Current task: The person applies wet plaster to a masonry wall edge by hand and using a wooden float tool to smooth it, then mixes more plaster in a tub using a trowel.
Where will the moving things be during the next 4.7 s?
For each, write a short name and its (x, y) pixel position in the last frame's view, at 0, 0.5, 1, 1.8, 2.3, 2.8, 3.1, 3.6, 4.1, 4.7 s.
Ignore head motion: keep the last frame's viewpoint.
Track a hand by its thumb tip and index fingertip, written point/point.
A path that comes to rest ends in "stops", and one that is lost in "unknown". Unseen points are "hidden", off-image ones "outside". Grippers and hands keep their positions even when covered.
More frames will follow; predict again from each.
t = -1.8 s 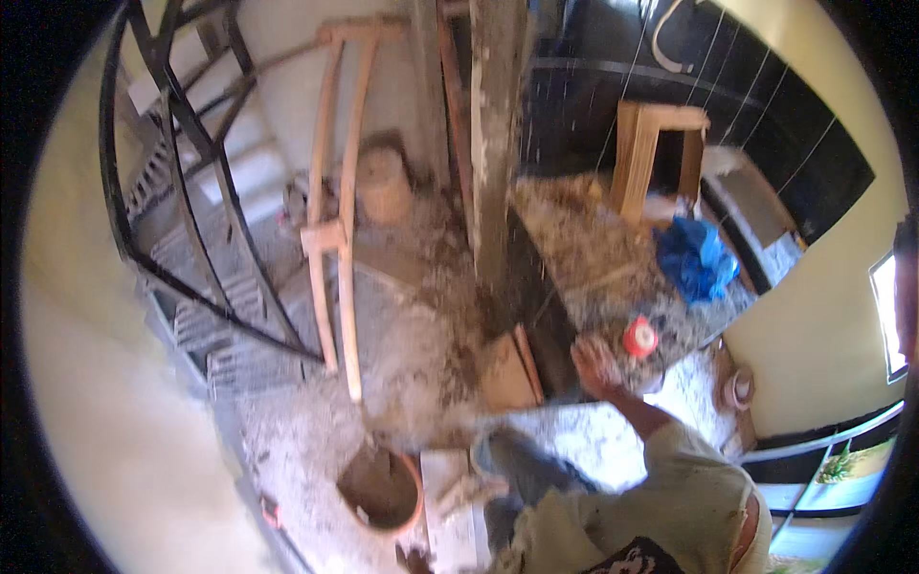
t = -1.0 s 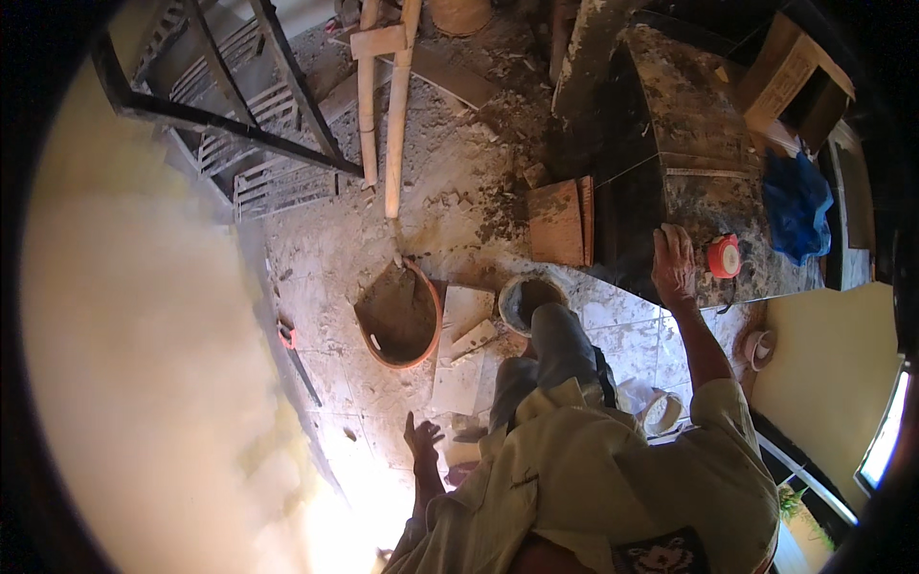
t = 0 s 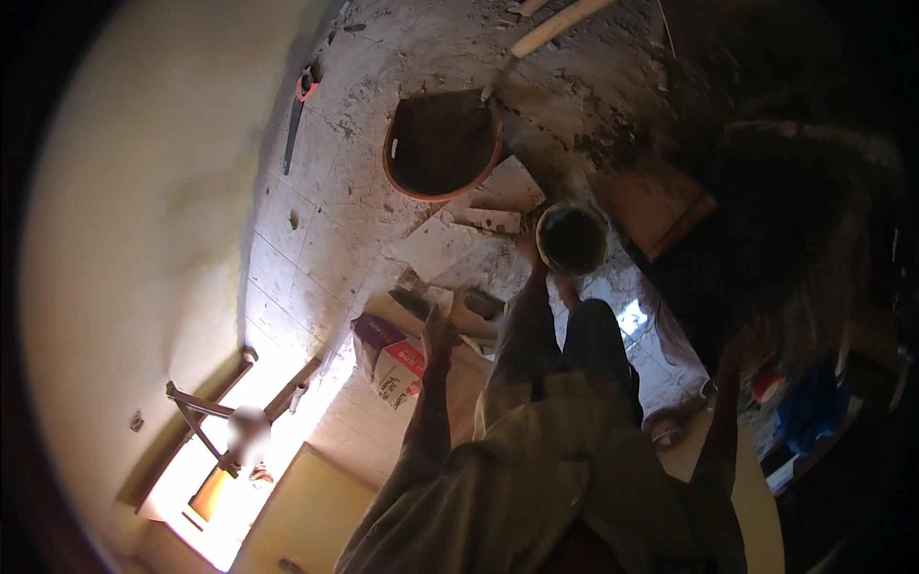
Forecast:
wooden plastering float: (488, 220) (488, 220) (483, 232) (517, 263) (587, 255) (665, 109) (712, 38) hidden hidden hidden
left hand: (453, 320)/(440, 303) (509, 237)/(503, 213) (507, 228)/(506, 220) (489, 284)/(479, 267) (565, 237)/(574, 192) (717, 66)/(699, 46) outside unknown
right hand: (752, 324)/(762, 315) (764, 349)/(785, 347) (756, 325)/(775, 323) (644, 318)/(667, 276) (646, 278)/(640, 213) (709, 93)/(709, 84) (747, 62)/(746, 56) unknown

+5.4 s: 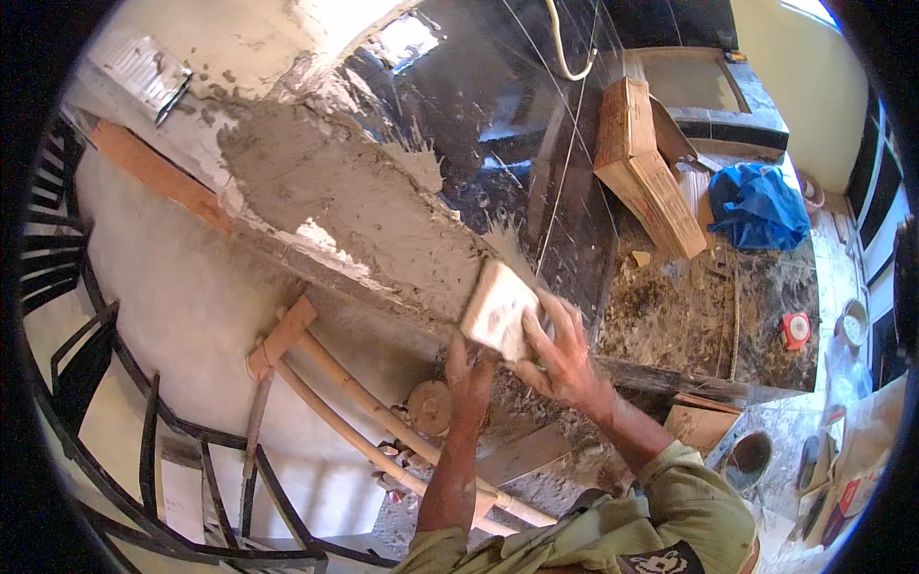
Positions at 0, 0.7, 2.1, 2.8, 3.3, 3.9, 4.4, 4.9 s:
wooden plastering float: (501, 311) (511, 300) (483, 264) (372, 180) (434, 237) (498, 296) (485, 292) (484, 287)
right hand: (515, 362)/(528, 311) (511, 350)/(529, 291) (485, 331)/(507, 258) (400, 274)/(422, 168) (456, 320)/(469, 236) (506, 359)/(515, 293) (496, 349)/(492, 290) (493, 338)/(492, 275)

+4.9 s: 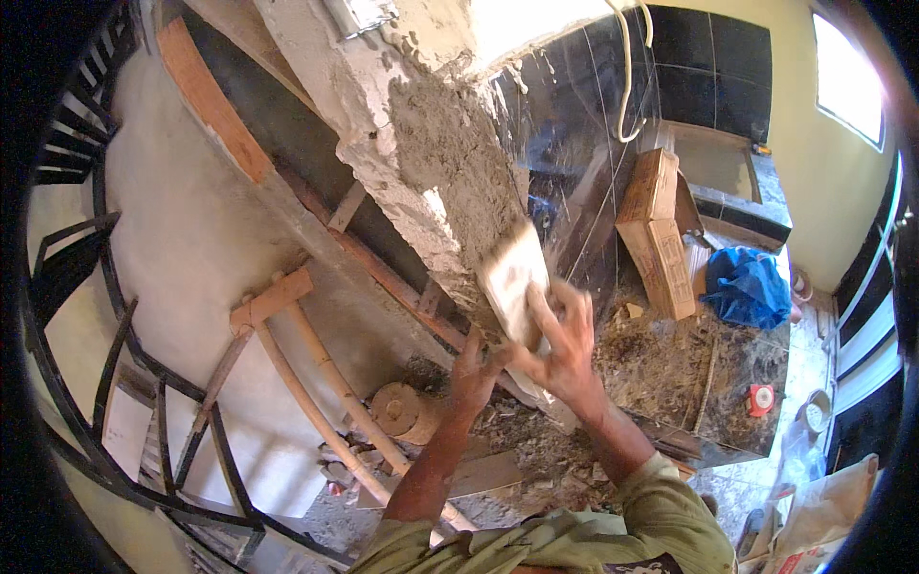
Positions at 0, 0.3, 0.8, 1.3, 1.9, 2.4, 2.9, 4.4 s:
wooden plastering float: (517, 290) (533, 286) (505, 254) (495, 290) (514, 345) (528, 359) (526, 354) (552, 357)
left hand: (508, 351)/(485, 319) (509, 340)/(476, 309) (508, 351)/(477, 317) (490, 353)/(473, 325) (478, 355)/(463, 333) (478, 351)/(466, 340) (480, 353)/(470, 346) (506, 352)/(474, 329)
right hand: (511, 338)/(529, 281) (520, 339)/(534, 287) (507, 327)/(527, 267) (500, 350)/(521, 300) (518, 392)/(530, 348) (526, 392)/(540, 355) (529, 388)/(539, 352) (556, 391)/(564, 355)

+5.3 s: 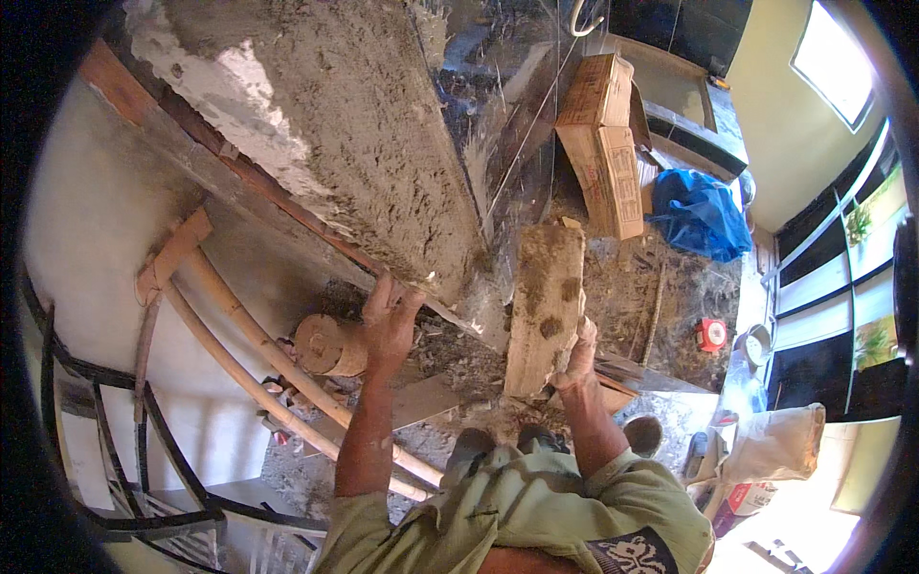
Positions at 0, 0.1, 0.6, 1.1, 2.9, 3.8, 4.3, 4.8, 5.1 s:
wooden plastering float: (546, 307) (540, 308) (455, 220) (482, 294) (495, 299) (488, 310) (486, 314) (480, 309) (494, 328)
left hand: (419, 291)/(403, 272) (419, 291)/(409, 273) (428, 287)/(423, 273) (425, 286)/(424, 259) (409, 276)/(407, 242) (406, 284)/(396, 252) (388, 248)/(372, 218) (391, 253)/(372, 219) (391, 264)/(372, 228)
right hand: (583, 318)/(539, 293) (568, 331)/(538, 296) (456, 300)/(476, 231) (480, 328)/(491, 295) (489, 328)/(502, 305) (484, 330)/(499, 311) (481, 339)/(493, 320) (476, 338)/(489, 317) (487, 350)/(500, 332)

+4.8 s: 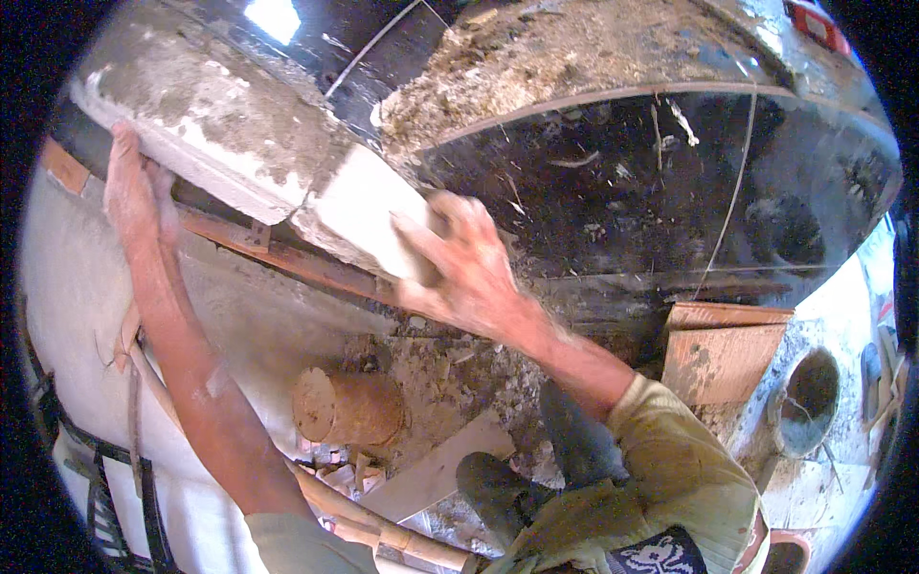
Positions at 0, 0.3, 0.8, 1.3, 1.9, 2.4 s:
wooden plastering float: (376, 215) (460, 269) (465, 279) (470, 264) (499, 282) (470, 282)
left hand: (125, 123)/(139, 118) (112, 128)/(130, 121) (118, 130)/(129, 124) (111, 144)/(141, 124) (129, 126)/(145, 116) (111, 131)/(129, 122)
right hand: (410, 290)/(400, 223) (472, 324)/(472, 270) (477, 328)/(475, 276) (477, 313)/(474, 260) (515, 317)/(503, 278) (481, 330)/(480, 280)

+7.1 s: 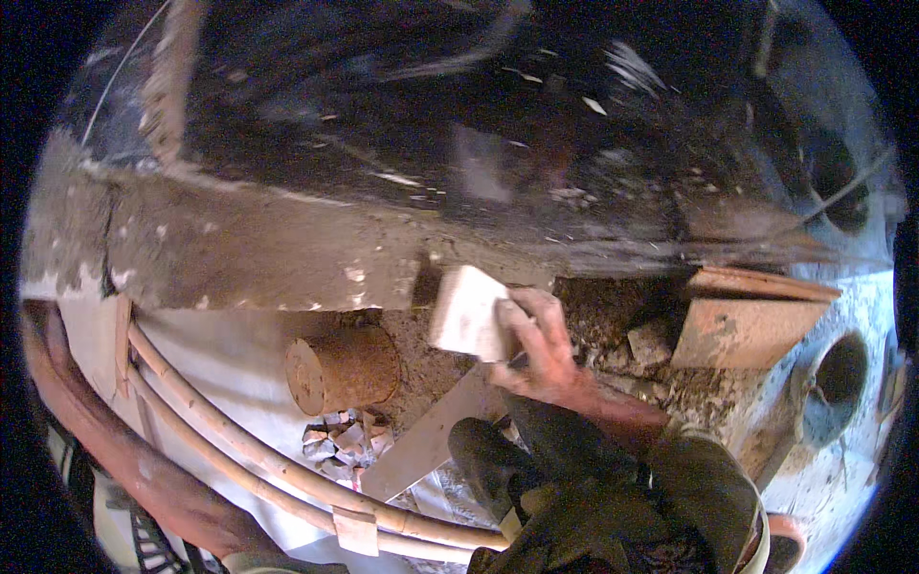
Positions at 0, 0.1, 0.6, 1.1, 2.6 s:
wooden plastering float: (472, 314) (484, 307) (440, 268) (487, 287) (516, 302)
right hand: (494, 361)/(505, 300) (501, 353)/(508, 296) (464, 322)/(447, 267) (505, 329)/(497, 280) (537, 342)/(538, 287)

